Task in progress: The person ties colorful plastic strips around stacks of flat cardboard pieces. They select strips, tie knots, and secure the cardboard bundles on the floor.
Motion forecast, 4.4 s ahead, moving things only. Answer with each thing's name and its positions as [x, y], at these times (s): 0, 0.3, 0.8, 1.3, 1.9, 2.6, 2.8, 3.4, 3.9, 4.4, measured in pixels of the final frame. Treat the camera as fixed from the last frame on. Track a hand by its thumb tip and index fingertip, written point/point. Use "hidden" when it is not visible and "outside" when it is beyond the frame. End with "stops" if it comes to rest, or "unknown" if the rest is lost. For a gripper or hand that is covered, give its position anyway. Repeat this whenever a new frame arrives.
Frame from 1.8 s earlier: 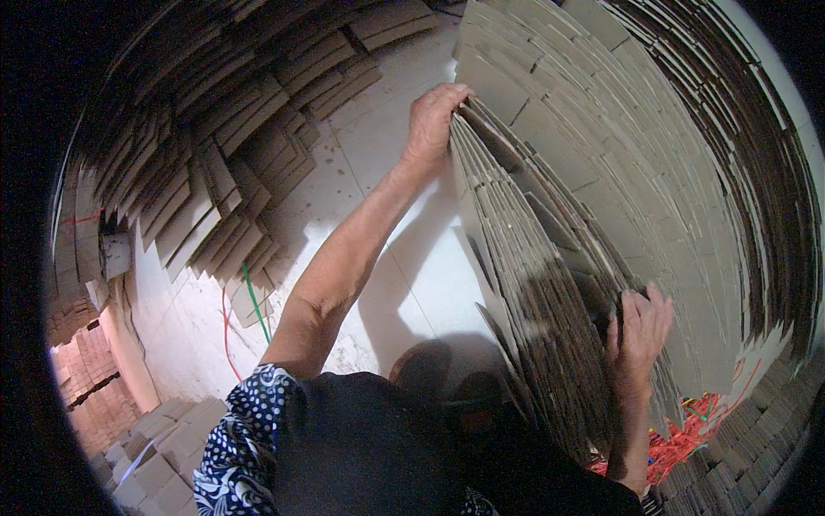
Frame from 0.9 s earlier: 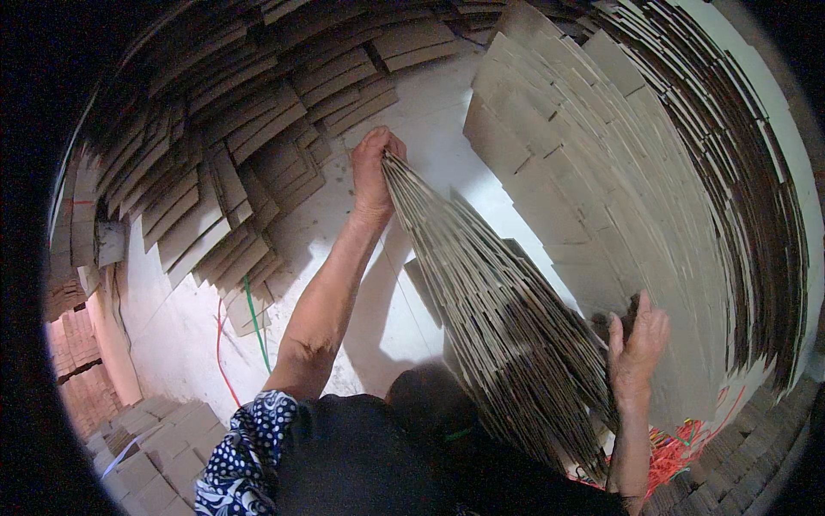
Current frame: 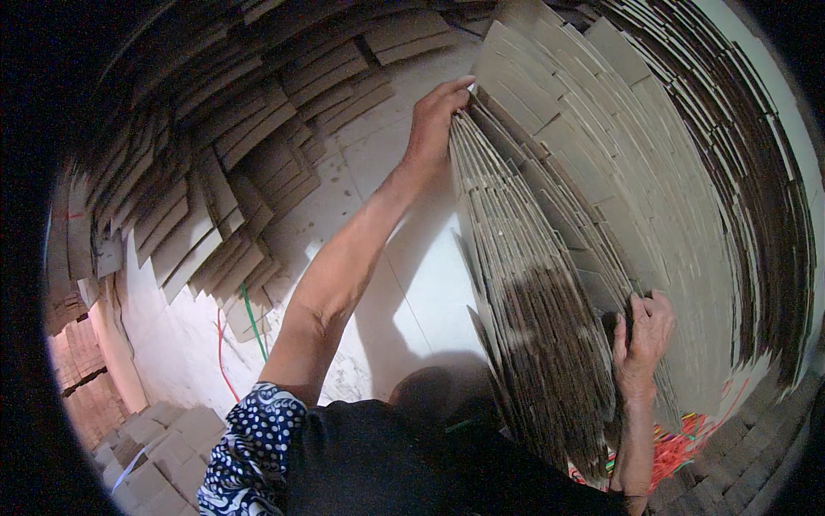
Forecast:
bundle of flat cardboard pieces: [531, 290] [539, 284] [507, 316] [497, 313] [498, 310] [538, 253] [537, 258] [510, 308] stops
left hand: [463, 95]/[478, 84] [475, 91]/[489, 92] [413, 126]/[415, 138] [381, 146]/[384, 156] [386, 144]/[388, 153] [467, 53]/[473, 64] [459, 62]/[463, 68] [401, 107]/[410, 113] [576, 311]/[572, 282] [576, 312]/[569, 287]
right hand: [628, 318]/[638, 296] [622, 323]/[630, 299] [577, 345]/[583, 311] [629, 296]/[652, 265] [631, 254]/[648, 244] [618, 275]/[633, 245] [618, 276]/[638, 235] [565, 328]/[587, 283] [624, 300]/[649, 263] [622, 266]/[649, 241]

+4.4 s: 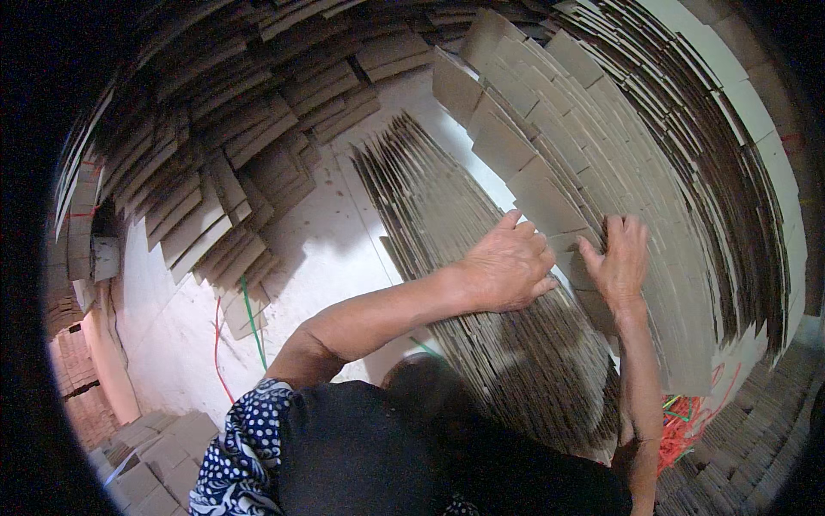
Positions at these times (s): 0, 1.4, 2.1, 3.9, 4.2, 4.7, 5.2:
left hand: [547, 284]/[538, 262] [550, 283]/[534, 266] [553, 282]/[535, 265] [554, 278]/[551, 249] stops
right hand: [588, 245]/[610, 219] [596, 244]/[609, 242] [600, 246]/[608, 214] [615, 249]/[624, 235] [619, 217]/[628, 206] [613, 211]/[622, 201] [610, 209]/[618, 183]

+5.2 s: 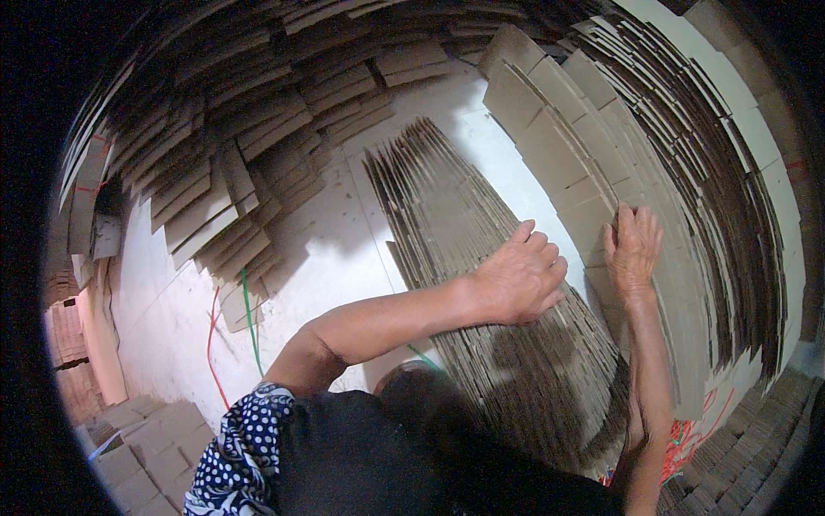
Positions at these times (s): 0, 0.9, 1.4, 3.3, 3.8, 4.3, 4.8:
bundle of flat cardboard pieces: [496, 284] [496, 296] [494, 283] [525, 325] [517, 312] stops
left hand: [556, 296]/[558, 266] [553, 295]/[545, 274] [568, 276]/[558, 256] [562, 277]/[555, 258] stops
right hand: [615, 230]/[624, 204] [569, 284]/[574, 245] [594, 273]/[596, 256] [620, 238]/[618, 211] [649, 317]/[660, 309] [648, 307]/[662, 304] [650, 305]/[664, 300]

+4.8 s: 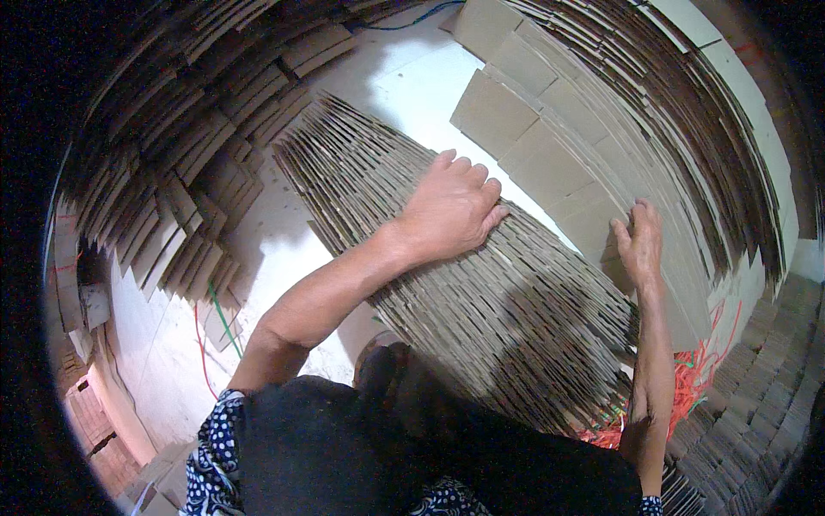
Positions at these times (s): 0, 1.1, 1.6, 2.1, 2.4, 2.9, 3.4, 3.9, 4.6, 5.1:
bundle of flat cardboard pieces: [458, 255] [435, 228] [433, 242] [457, 246] [454, 246] [452, 244] [449, 247] [449, 248] [427, 229] [426, 237]
right hand: [619, 223]/[634, 214] [525, 196]/[535, 183] [515, 213]/[524, 205] [620, 191]/[637, 176] [608, 218]/[625, 197] [634, 222]/[640, 215] [635, 219]/[645, 217] [634, 223]/[645, 206] [531, 175]/[538, 162] [527, 200]/[531, 186]

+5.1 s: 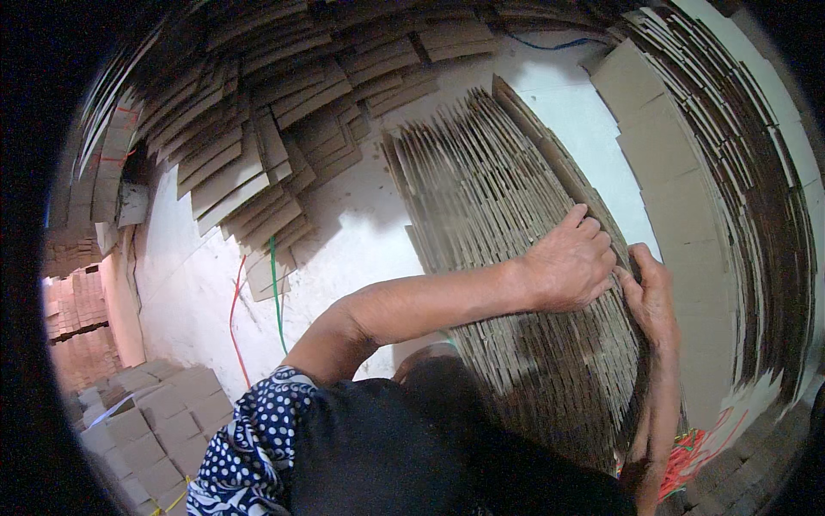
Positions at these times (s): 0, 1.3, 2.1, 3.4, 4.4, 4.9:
bundle of flat cardboard pieces: [522, 271] [535, 288] [521, 271] [541, 310] [565, 276] [575, 302]
left hand: [606, 282]/[594, 262] [608, 254]/[623, 219] [458, 115]/[461, 65] [478, 377]/[486, 364] [538, 347]/[538, 346] [504, 386]/[504, 369]
right hand: [623, 269]/[631, 258] [629, 336]/[639, 323] [636, 341]/[648, 327] [634, 333]/[643, 325] [665, 299]/[671, 291] [667, 295]/[672, 289]

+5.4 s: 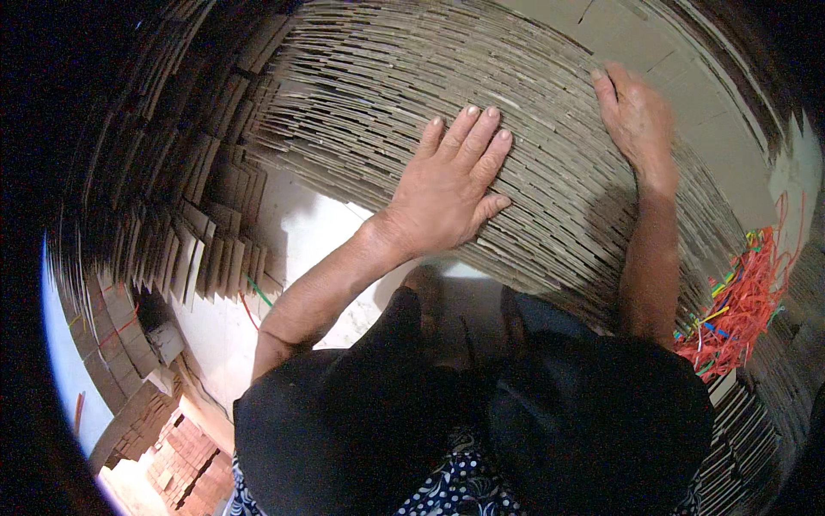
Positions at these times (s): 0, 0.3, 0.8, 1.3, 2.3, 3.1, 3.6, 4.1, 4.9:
bundle of flat cardboard pieces: [477, 148] [481, 141] [488, 146] [494, 131] [462, 77] [214, 410] [297, 414] [302, 381] [349, 401]
green and red plastic strip: [262, 294] [262, 294] [262, 294] [262, 294] [262, 294] [262, 294] [262, 294] [262, 294] [279, 363]
left hand: [509, 197]/[507, 132] [541, 141]/[533, 61] [388, 220]/[377, 170] [485, 205]/[487, 202] [517, 182]/[455, 166] [254, 469]/[218, 401] [299, 415]/[291, 395] [304, 388]/[306, 363] [281, 411]/[271, 413]
right hand: [598, 76]/[612, 76] [603, 78]/[616, 79] [599, 79]/[610, 82] [595, 83]/[606, 82] [514, 72]/[514, 71] [202, 400]/[190, 354] [225, 447]/[209, 428] [240, 400]/[227, 381] [307, 354]/[306, 346]

